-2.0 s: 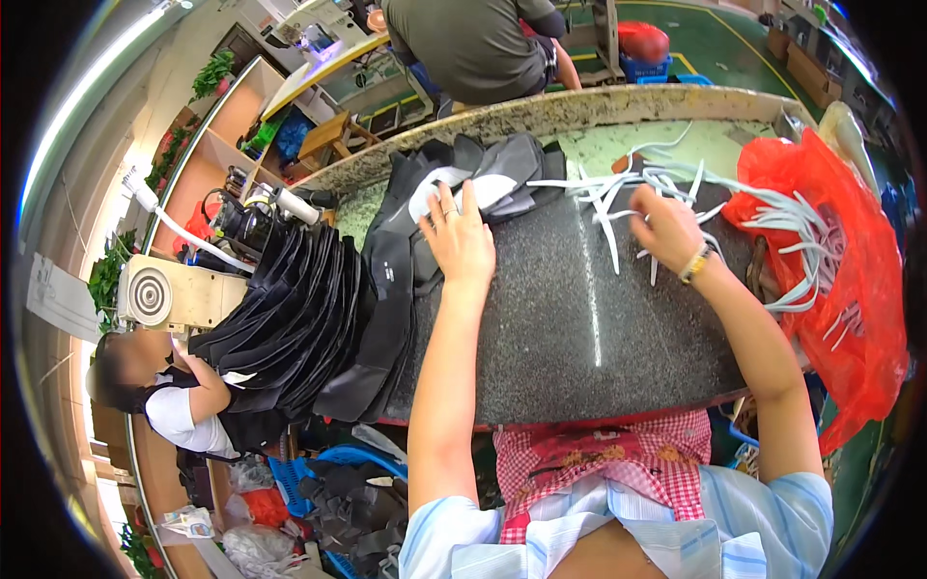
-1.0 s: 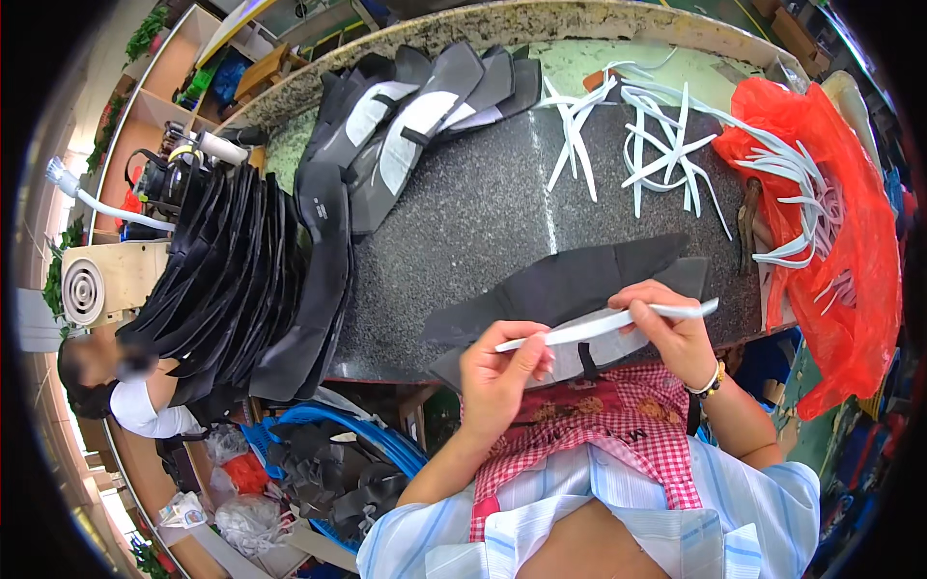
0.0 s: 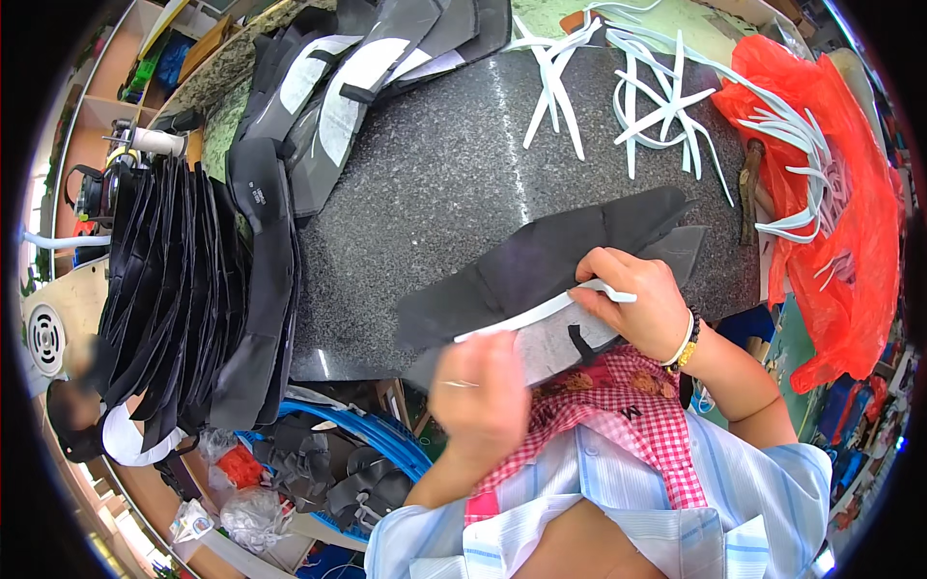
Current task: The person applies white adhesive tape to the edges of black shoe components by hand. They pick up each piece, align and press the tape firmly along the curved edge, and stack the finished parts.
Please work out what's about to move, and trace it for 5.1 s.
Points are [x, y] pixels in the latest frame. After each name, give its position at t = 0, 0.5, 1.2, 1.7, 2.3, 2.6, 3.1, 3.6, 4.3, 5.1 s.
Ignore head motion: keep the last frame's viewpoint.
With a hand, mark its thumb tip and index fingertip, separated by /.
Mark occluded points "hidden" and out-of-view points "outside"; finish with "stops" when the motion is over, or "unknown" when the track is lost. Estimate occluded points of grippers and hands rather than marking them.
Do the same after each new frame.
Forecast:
black shoe upper with white patch: [547, 294] [543, 289] [543, 309] [541, 313] [545, 316] [546, 320] [546, 309] [546, 318] [555, 325] [557, 322]
white tape strip: [547, 307] [559, 300] [605, 275] [491, 317] [489, 317] [506, 319] [502, 307] [496, 310] hidden hidden
left hand: [532, 341]/[513, 332] [579, 337]/[586, 294] [596, 280]/[581, 220] [603, 305]/[612, 273] [608, 301]/[613, 276] [586, 359]/[568, 326] [498, 365]/[477, 314] [482, 371]/[472, 315] [477, 372]/[461, 328] [410, 299]/[407, 294]
right hand: [580, 293]/[593, 282] [641, 262]/[642, 245] [655, 299]/[645, 265] [675, 254]/[650, 214] [686, 277]/[647, 255] [619, 337]/[584, 284] [534, 327]/[515, 281] [534, 310]/[515, 290] [540, 364]/[503, 331] [503, 372]/[454, 319]

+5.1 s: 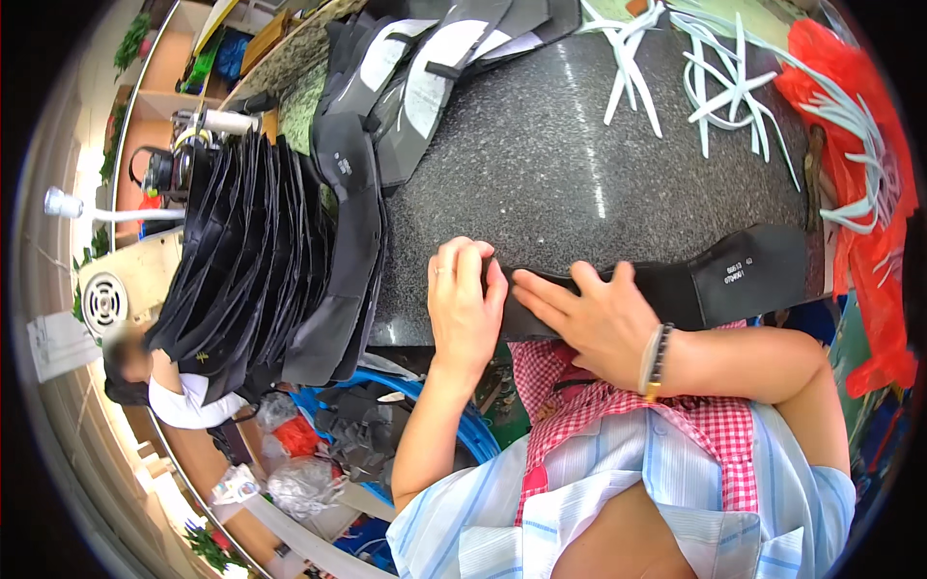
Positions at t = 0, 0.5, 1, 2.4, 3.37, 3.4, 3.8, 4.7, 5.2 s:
black shoe upper with white patch: [634, 294] [626, 289] [518, 257] [352, 237] stops
black shoe upper with white patch: [435, 69] [435, 69] [435, 69] [582, 153] [626, 226] [643, 254] [654, 290] [656, 272] [656, 272]
white tape strip: hidden hidden hidden [661, 68] [497, 69] [501, 69] [671, 17] [744, 309] [654, 296]
black shoe upper with white patch: hidden hidden hidden hidden [498, 117] [501, 113] [519, 94] stops
left hand: [492, 268]/[489, 262] [609, 349]/[625, 318] [516, 317]/[518, 302] [600, 214]/[607, 180] [583, 247]/[603, 204] [614, 281]/[640, 245] [635, 352]/[652, 336] [627, 334]/[623, 320] [551, 297]/[544, 301]
right hand: [578, 346]/[535, 289] [672, 355]/[646, 318] [749, 273]/[748, 203] [641, 153]/[589, 74] [517, 108]/[511, 58] [516, 105]/[512, 56] [725, 32]/[701, 59] [715, 315]/[713, 299] [696, 296]/[700, 285]

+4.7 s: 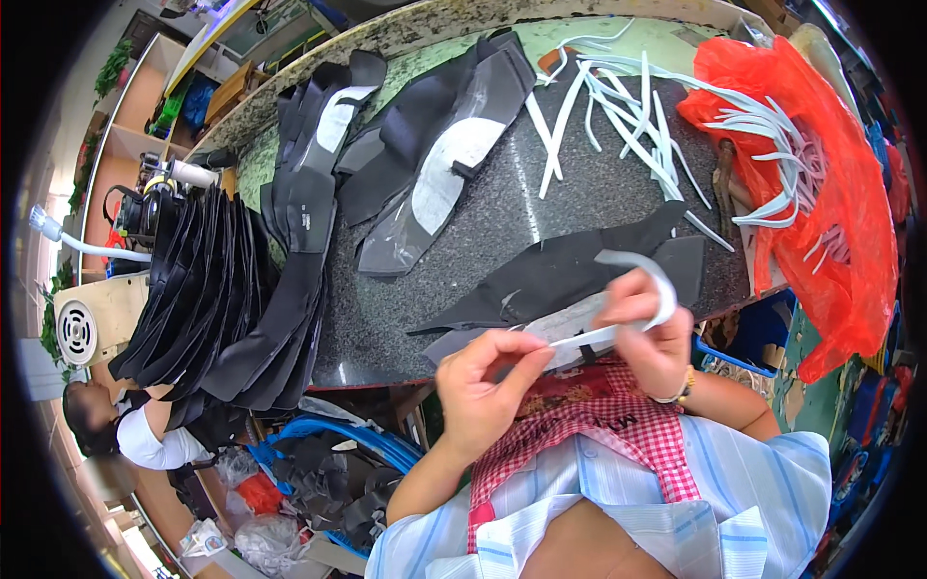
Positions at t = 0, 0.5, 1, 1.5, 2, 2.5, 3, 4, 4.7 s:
black shoe upper with white patch: [565, 297] [565, 297] [567, 297] [557, 298] [561, 297] [557, 324] [567, 314] [557, 314] [550, 310]
white tape strip: [649, 318] [568, 321] [564, 308] [561, 312] [557, 313] [471, 330] [489, 317] [504, 321] [509, 312]
left hand: [537, 354]/[532, 342] [475, 332]/[469, 336] [489, 329]/[482, 325] [580, 351]/[582, 319] [604, 313]/[599, 276] [609, 316]/[615, 289] [606, 302]/[615, 279] [532, 358]/[544, 325] [502, 354]/[484, 322]
right hand: [620, 328]/[613, 312] [607, 315]/[610, 306] [597, 303]/[606, 292] [641, 285]/[643, 272] [648, 281]/[654, 244] [655, 312]/[647, 272] [654, 312]/[651, 265] [623, 345]/[589, 308] [545, 307]/[529, 286]

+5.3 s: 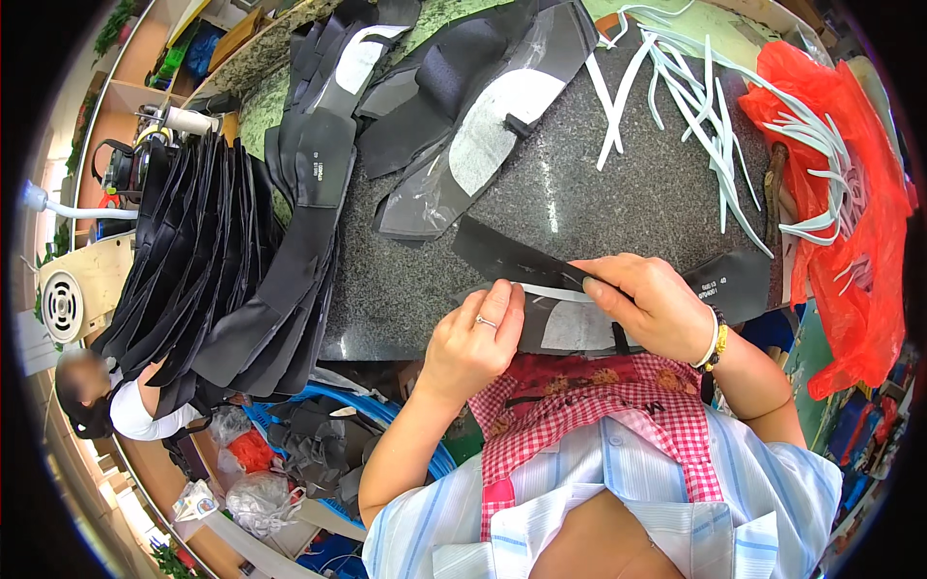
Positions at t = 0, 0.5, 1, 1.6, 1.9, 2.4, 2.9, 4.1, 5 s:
black shoe upper with white patch: [605, 300] [609, 316] [612, 319] [605, 328] [605, 320] [598, 315] [595, 320] [292, 254] [292, 254]
black shoe upper with white patch: [475, 113] [475, 113] [475, 113] [475, 113] [475, 113] [475, 113] [475, 113] [513, 192] [574, 256]
white tape strip: hidden hidden hidden hidden hidden hidden hidden [611, 98] [677, 302]
black shoe upper with white patch: hidden hidden hidden hidden hidden hidden hidden [509, 106] [495, 74]
left hand: [504, 318]/[515, 285] [551, 350]/[527, 306] [515, 317]/[496, 305] [477, 293]/[458, 310] [474, 292]/[478, 281] [568, 361]/[590, 326] [609, 358]/[619, 334] [548, 264]/[559, 230] [594, 338]/[598, 310]
right hand: [593, 289]/[576, 267] [594, 339]/[571, 306] [578, 358]/[548, 323] [560, 382]/[541, 329] [544, 371]/[512, 311] [634, 367]/[612, 337] [683, 346]/[677, 293] [572, 136]/[557, 64] [704, 258]/[652, 276]

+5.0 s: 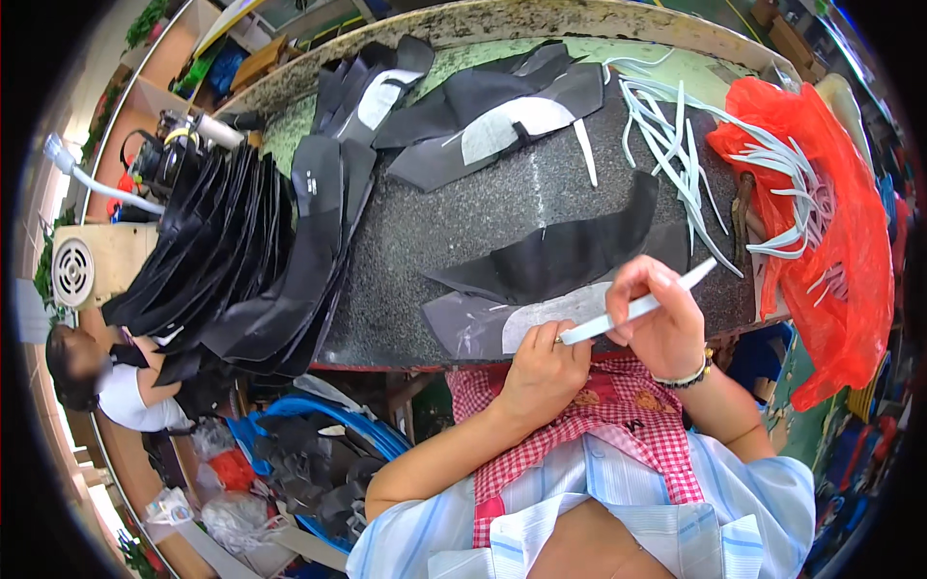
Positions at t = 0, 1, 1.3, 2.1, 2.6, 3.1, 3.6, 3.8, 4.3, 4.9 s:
black shoe upper with white patch: [558, 282] [543, 293] [541, 296] [541, 290] [543, 295] [541, 302] [541, 311] [540, 311] [552, 303] [544, 303]
white tape strip: [640, 304] [543, 309] [557, 303] [558, 304] [554, 305] [481, 299] [489, 312] [489, 310] [483, 295] [499, 300]
left hand: [574, 354]/[577, 328] [484, 322]/[475, 314] [572, 360]/[547, 326] [556, 339]/[568, 304] [576, 353]/[576, 297] [584, 305]/[594, 269] [593, 319]/[604, 286] [593, 325]/[600, 292] [539, 357]/[502, 308] [537, 359]/[481, 306]
right hand: [662, 265]/[617, 282] [558, 305]/[574, 293] [598, 294]/[603, 282] [628, 272]/[632, 267] [626, 272]/[640, 245] [644, 306]/[632, 275] [668, 284]/[630, 266] [623, 330]/[602, 267] [552, 323]/[530, 284] [524, 305]/[505, 276]

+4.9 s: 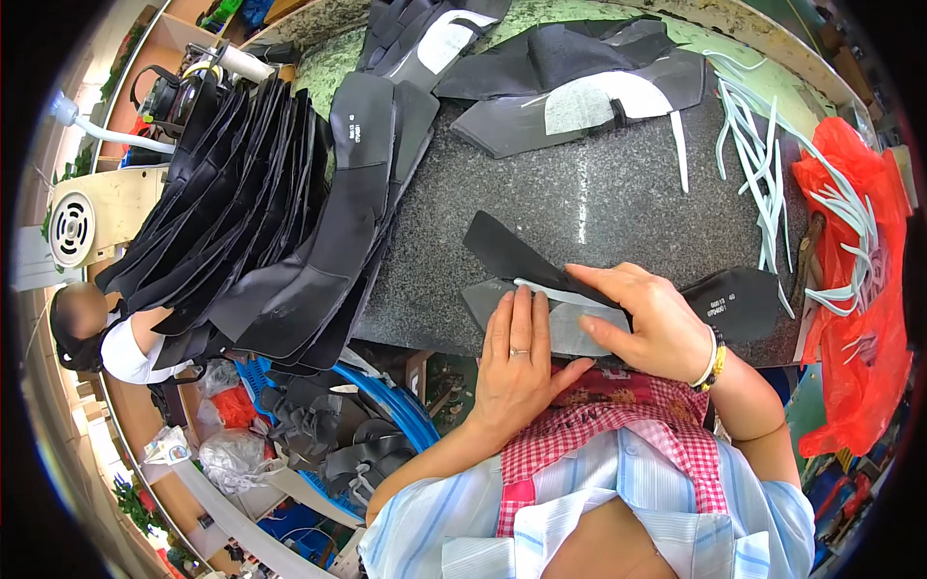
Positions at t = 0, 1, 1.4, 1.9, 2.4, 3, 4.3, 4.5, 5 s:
black shoe upper with white patch: [608, 307] [607, 324] [612, 327] [597, 321] [595, 314] [337, 212] stops
black shoe upper with white patch: [579, 87] [579, 87] [579, 87] [579, 87] [579, 87] [572, 78] [634, 305] stops
white tape strip: hidden hidden hidden hidden hidden [702, 113] [630, 333] [612, 372] [641, 347]
left hand: [585, 360]/[539, 297] [493, 289]/[475, 300] [482, 282]/[472, 277] [569, 360]/[590, 328] [580, 348]/[586, 327] [570, 122]/[577, 83] [607, 343]/[599, 332] [605, 344]/[600, 324] [546, 346]/[541, 348]
right hand: [594, 312]/[576, 273] [571, 394]/[558, 333] [573, 396]/[545, 327] [639, 372]/[623, 336] [682, 299]/[675, 265] [672, 167]/[678, 168] [657, 345]/[658, 335] [629, 361]/[622, 339] [655, 347]/[662, 336]

